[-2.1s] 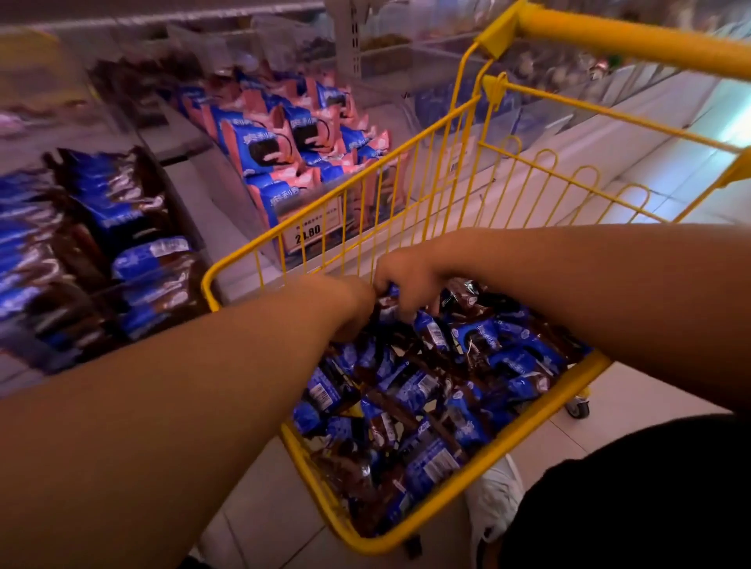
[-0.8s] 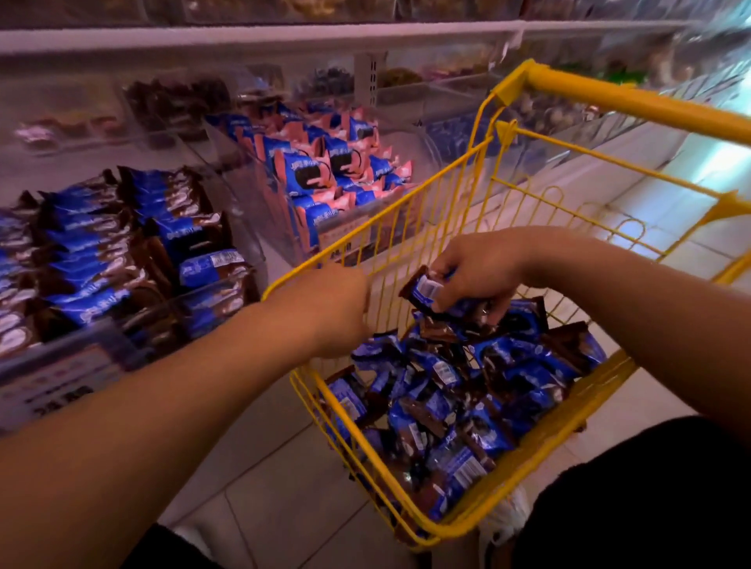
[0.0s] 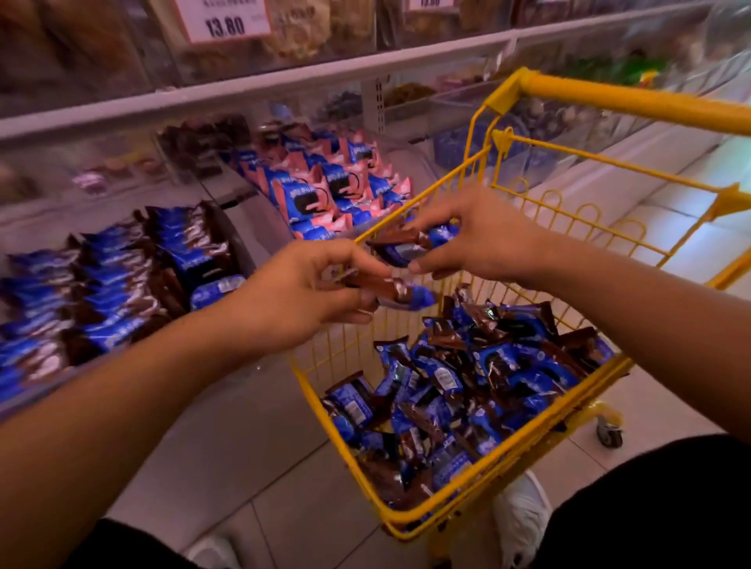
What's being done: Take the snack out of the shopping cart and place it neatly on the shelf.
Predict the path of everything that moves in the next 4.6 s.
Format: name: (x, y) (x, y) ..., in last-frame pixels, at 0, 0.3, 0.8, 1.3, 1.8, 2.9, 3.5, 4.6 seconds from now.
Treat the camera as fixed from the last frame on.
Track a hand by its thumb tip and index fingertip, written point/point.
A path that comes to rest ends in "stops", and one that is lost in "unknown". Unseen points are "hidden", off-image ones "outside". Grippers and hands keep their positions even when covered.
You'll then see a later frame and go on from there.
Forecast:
bunch of blue and brown cookie packs: (401, 264) (318, 233) (277, 234) (259, 220) (248, 213) outside (71, 214) (80, 307)
left hand: (377, 300)/(394, 283) (330, 245)/(340, 228) (339, 262)/(327, 223) (321, 262)/(311, 211) (305, 247)/(301, 213) (186, 193)/(217, 174) (232, 291)/(212, 263) (165, 294)/(147, 264)
right hand: (414, 268)/(406, 244) (383, 254)/(358, 210) (353, 271)/(353, 188) (364, 228)/(380, 165) (379, 199)/(361, 194) (263, 250)/(241, 239) (225, 229)/(213, 187) (176, 299)/(185, 248)

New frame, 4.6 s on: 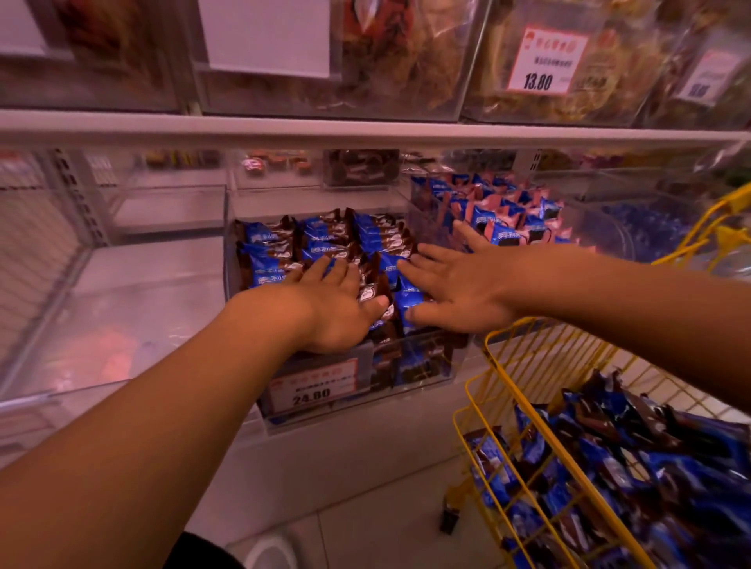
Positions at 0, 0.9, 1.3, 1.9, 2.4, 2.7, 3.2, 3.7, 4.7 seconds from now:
yellow wire shopping cart: (645, 399) (645, 399) (674, 403) (719, 401) (677, 431) (677, 431) (677, 431) (677, 431) (732, 466)
clear bin full of blue and brown snack packs: (346, 305) (346, 305) (346, 305) (346, 305) (345, 307) (357, 290) (358, 291) (364, 281) (364, 281)
clear, mostly empty plastic bin with price tag: (123, 328) (123, 328) (123, 328) (123, 328) (123, 328) (123, 328) (123, 328) (145, 324) (124, 333)
bunch of blue and brown cookie packs: (408, 305) (402, 301) (426, 278) stops
left hand: (384, 298)/(357, 262) (367, 309)/(360, 278) (460, 332)/(440, 308) (415, 334)/(385, 281) (314, 365)/(310, 347) (342, 325)/(334, 316) (337, 341)/(336, 332) (145, 413)/(145, 391) (398, 421)/(370, 389)
right hand: (401, 307)/(397, 258) (382, 303)/(367, 254) (493, 376)/(536, 393) (573, 341)/(566, 327) (396, 358)/(395, 337) (412, 323)/(420, 314) (411, 329)/(414, 323) (314, 392)/(316, 373) (546, 356)/(583, 348)

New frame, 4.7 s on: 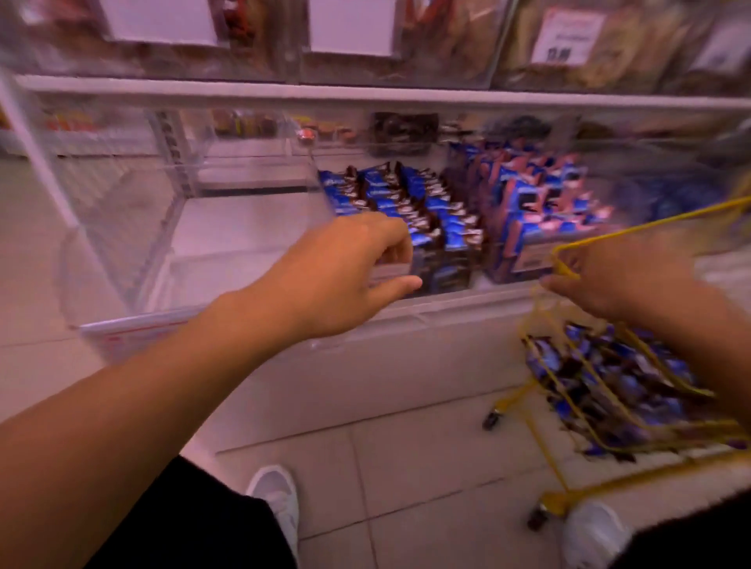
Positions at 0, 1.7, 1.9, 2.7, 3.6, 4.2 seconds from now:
yellow wire shopping cart: (663, 346) (592, 346) stops
bunch of blue and brown cookie packs: hidden (491, 399) (477, 392) (496, 213) (513, 241) (515, 218)
right hand: (537, 275)/(570, 274) (535, 399)/(528, 400) (530, 397)/(519, 404) (547, 197)/(524, 198) (544, 231)/(532, 226) (549, 220)/(546, 182)

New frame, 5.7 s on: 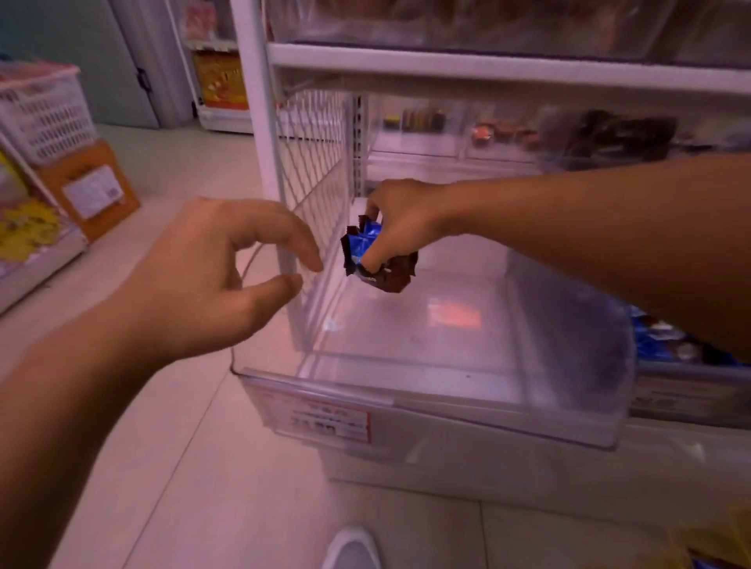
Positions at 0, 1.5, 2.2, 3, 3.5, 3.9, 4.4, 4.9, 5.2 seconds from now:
clear, mostly empty plastic bin with price tag: (434, 328) (431, 298) stops
left hand: (302, 276)/(322, 268) outside outside outside outside outside outside outside outside
right hand: (360, 267)/(370, 236) outside outside outside outside outside outside outside outside

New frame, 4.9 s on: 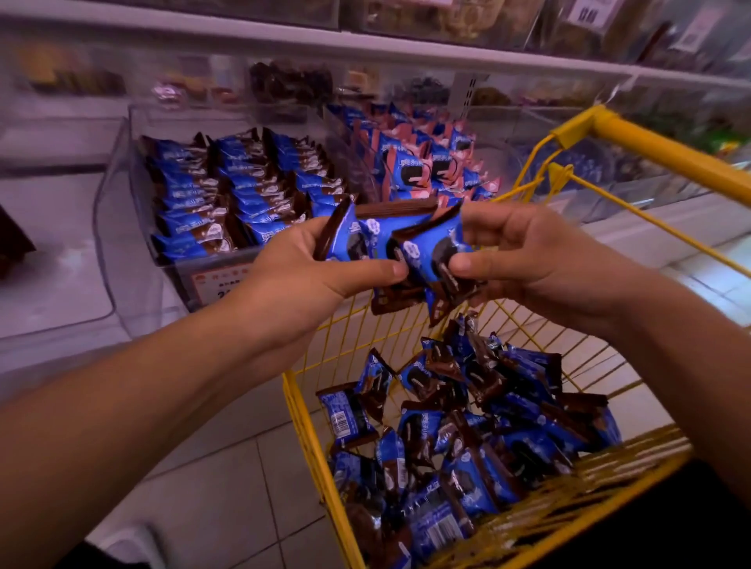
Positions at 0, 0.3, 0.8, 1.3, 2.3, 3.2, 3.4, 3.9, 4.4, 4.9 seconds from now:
clear, mostly empty plastic bin with price tag: (70, 264) (70, 264) (70, 264) (70, 264) (111, 287) (60, 265) stops
bunch of blue and brown cookie packs: (399, 252) (396, 243) (412, 264) (44, 186) outside hidden hidden hidden hidden outside
bunch of blue and brown cookie packs: hidden hidden hidden hidden hidden (436, 445) (427, 446) (399, 445) (385, 433) (412, 355)
left hand: (400, 278)/(390, 230) (382, 278)/(382, 225) (385, 286)/(395, 219) outside outside (421, 478)/(388, 443) (408, 488)/(393, 451) (360, 454)/(361, 426) (359, 426)/(378, 419) (371, 375)/(391, 345)
right hand: (455, 265)/(431, 231) (427, 246)/(402, 232) (404, 301)/(397, 237) outside outside (465, 491)/(473, 446) (475, 496)/(481, 464) (462, 517)/(457, 471) (451, 493)/(430, 478) (458, 368)/(434, 363)

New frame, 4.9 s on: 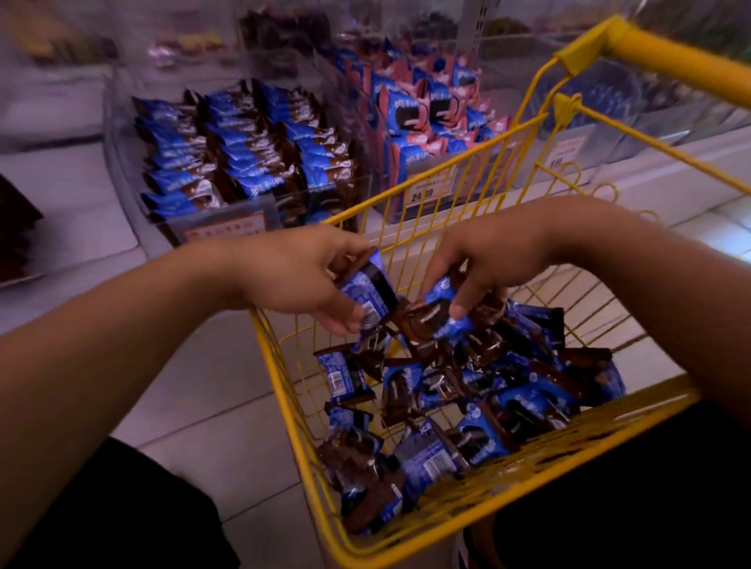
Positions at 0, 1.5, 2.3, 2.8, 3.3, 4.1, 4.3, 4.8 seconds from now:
clear, mostly empty plastic bin with price tag: (65, 223) (65, 223) (65, 223) (65, 223) (65, 223) (44, 250) (18, 247) outside
bunch of blue and brown cookie packs: (405, 303) (426, 294) (399, 191) (354, 165) outside outside outside hidden
left hand: (363, 322)/(383, 293) (446, 279)/(431, 314) (357, 181)/(334, 159) (379, 175)/(300, 99) outside outside outside outside
right hand: (452, 314)/(429, 310) (443, 292)/(423, 283) (456, 193)/(407, 176) (384, 200)/(339, 148) outside outside outside outside/(46, 142)

